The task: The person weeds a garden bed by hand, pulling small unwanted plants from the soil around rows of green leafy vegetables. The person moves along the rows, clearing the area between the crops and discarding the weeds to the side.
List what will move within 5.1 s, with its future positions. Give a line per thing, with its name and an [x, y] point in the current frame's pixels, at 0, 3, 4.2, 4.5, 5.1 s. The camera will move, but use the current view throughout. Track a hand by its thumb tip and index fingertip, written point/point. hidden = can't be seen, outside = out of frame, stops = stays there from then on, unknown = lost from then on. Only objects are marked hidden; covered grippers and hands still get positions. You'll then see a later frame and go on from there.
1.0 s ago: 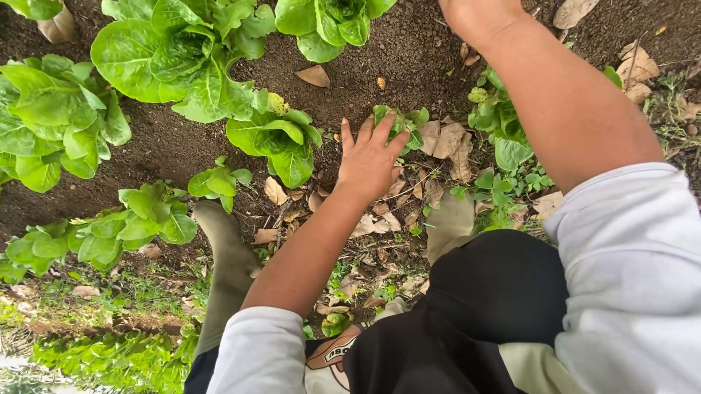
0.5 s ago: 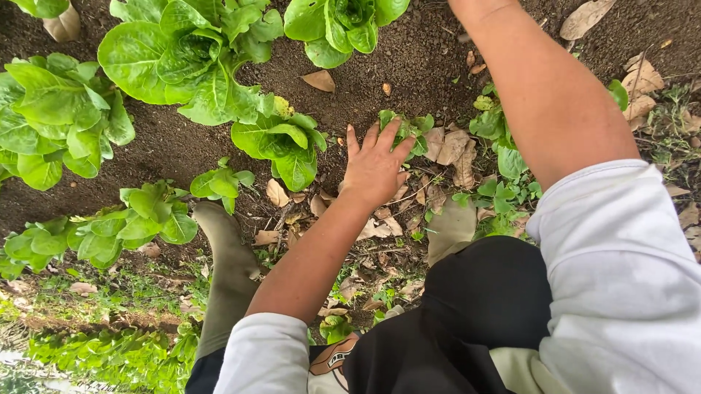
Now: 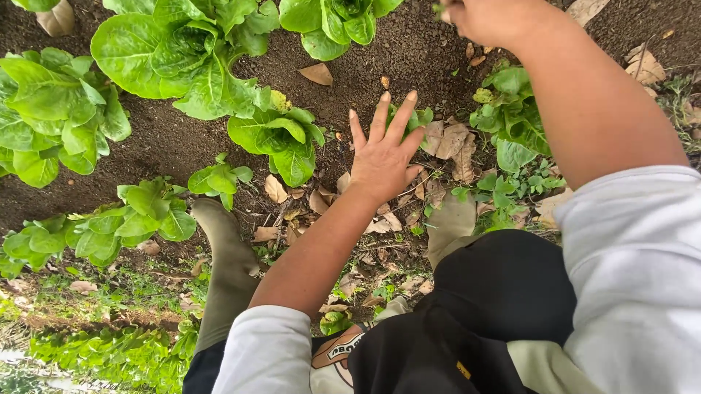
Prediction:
small green weed clump: hidden [478, 29] [431, 167] hidden hidden
left hand: [420, 170]/[422, 132] [426, 184]/[468, 147] [386, 165]/[389, 145] [388, 160]/[395, 140] [378, 183]/[387, 146]

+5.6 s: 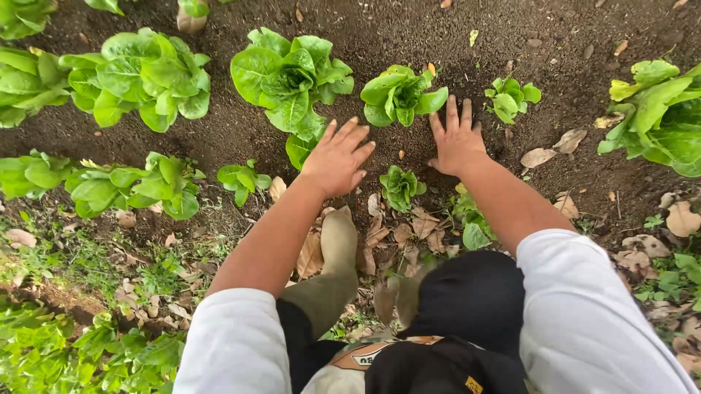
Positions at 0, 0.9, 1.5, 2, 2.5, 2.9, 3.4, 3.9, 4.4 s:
left hand: [365, 172]/[372, 146] [413, 137]/[380, 111] [409, 139]/[380, 115] [406, 139]/[379, 111] [407, 139]/[377, 115] [407, 138]/[377, 115] [420, 128]/[382, 114] [417, 137]/[384, 113] [418, 140]/[379, 128]
right hand: [431, 162]/[436, 114] [436, 173]/[457, 136] [415, 143]/[437, 107] [505, 122]/[519, 121] [479, 155]/[528, 145] [477, 155]/[528, 143] [481, 155]/[527, 145] [476, 160]/[526, 149] [526, 138]/[539, 139]

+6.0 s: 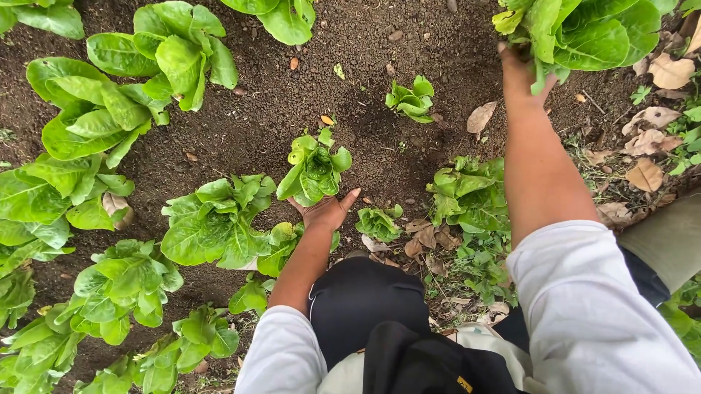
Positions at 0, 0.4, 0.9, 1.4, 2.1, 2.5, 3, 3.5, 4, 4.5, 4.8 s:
oval beige dry leaf: [481, 117] [481, 117] [502, 143] [578, 164] [587, 153] stops
left hand: [359, 191]/[324, 172] [362, 189]/[324, 175] [365, 189]/[327, 180] [363, 194]/[329, 176] [367, 194]/[326, 170] [363, 191]/[324, 168] [362, 192]/[325, 168] [362, 192]/[324, 168] [361, 194]/[318, 168] [343, 185]/[298, 154] [376, 198]/[364, 168]
right hand: [548, 46]/[543, 30] [497, 123]/[499, 118] [516, 134]/[512, 130] [571, 170]/[574, 152] [384, 146]/[384, 130] [345, 116]/[346, 116] [340, 137]/[324, 134] [382, 182]/[385, 182] [335, 126]/[314, 118] [397, 185]/[391, 190] [376, 137]/[369, 128]

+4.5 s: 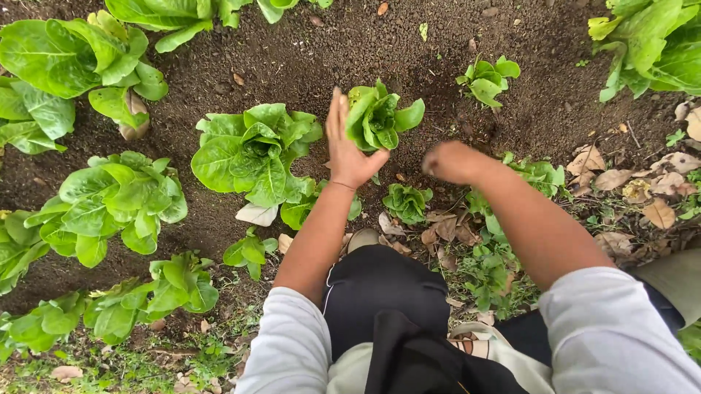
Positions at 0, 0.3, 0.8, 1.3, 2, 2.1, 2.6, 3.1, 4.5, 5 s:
left hand: [388, 146]/[353, 100] [416, 167]/[413, 134] [408, 186]/[405, 156] [379, 142]/[371, 103] [367, 98]/[371, 84] [367, 92]/[369, 88] [336, 123]/[335, 116] [365, 153]/[367, 147] [283, 157]/[280, 153] [307, 152]/[292, 133]
right hand: [437, 161]/[427, 167] [438, 102]/[433, 92] [365, 110]/[363, 108] [447, 143]/[442, 138] [446, 156]/[441, 148] [438, 158]/[433, 150] [382, 149]/[374, 129] [388, 169]/[382, 162] [383, 164]/[383, 166] [383, 159]/[388, 157]

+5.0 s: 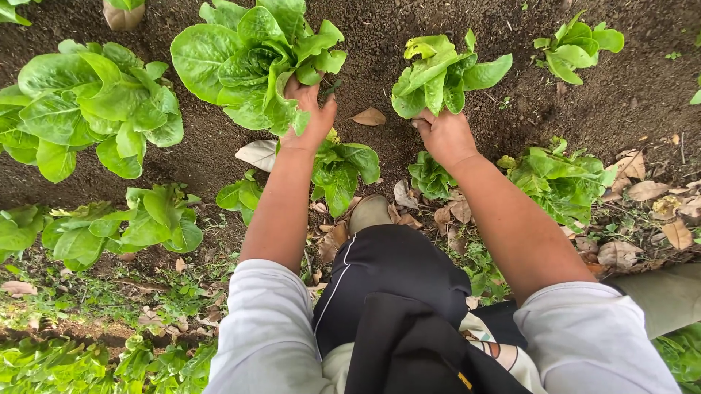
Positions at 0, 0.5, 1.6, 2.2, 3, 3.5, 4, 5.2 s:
left hand: [330, 97]/[317, 70] [327, 109]/[328, 103] [639, 214]/[644, 225] outside outside outside outside outside
right hand: [414, 123]/[418, 122] [382, 130]/[358, 111] [671, 240]/[667, 225] outside outside outside outside outside

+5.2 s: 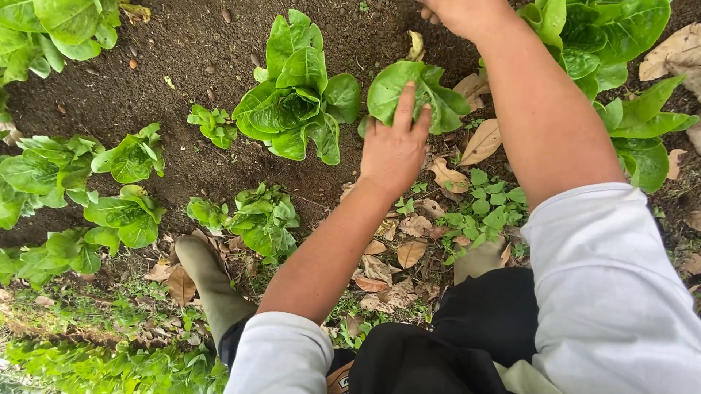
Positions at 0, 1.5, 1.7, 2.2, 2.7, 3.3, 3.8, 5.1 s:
curled tan dry leaf: [449, 176] [449, 176] [449, 189] [453, 204] hidden hidden hidden hidden
left hand: [426, 145]/[428, 104] [406, 122]/[403, 110] [375, 65]/[382, 55] [424, 163]/[425, 150] [459, 279]/[463, 236] [440, 299]/[446, 259] [439, 298]/[445, 256] [437, 298]/[437, 258]
right hand: outside/[425, 14] [445, 62]/[432, 42] [458, 204]/[445, 179] [488, 124]/[478, 123] [518, 85]/[528, 73] [461, 131]/[448, 126] [475, 159]/[436, 154] [589, 193]/[591, 187]

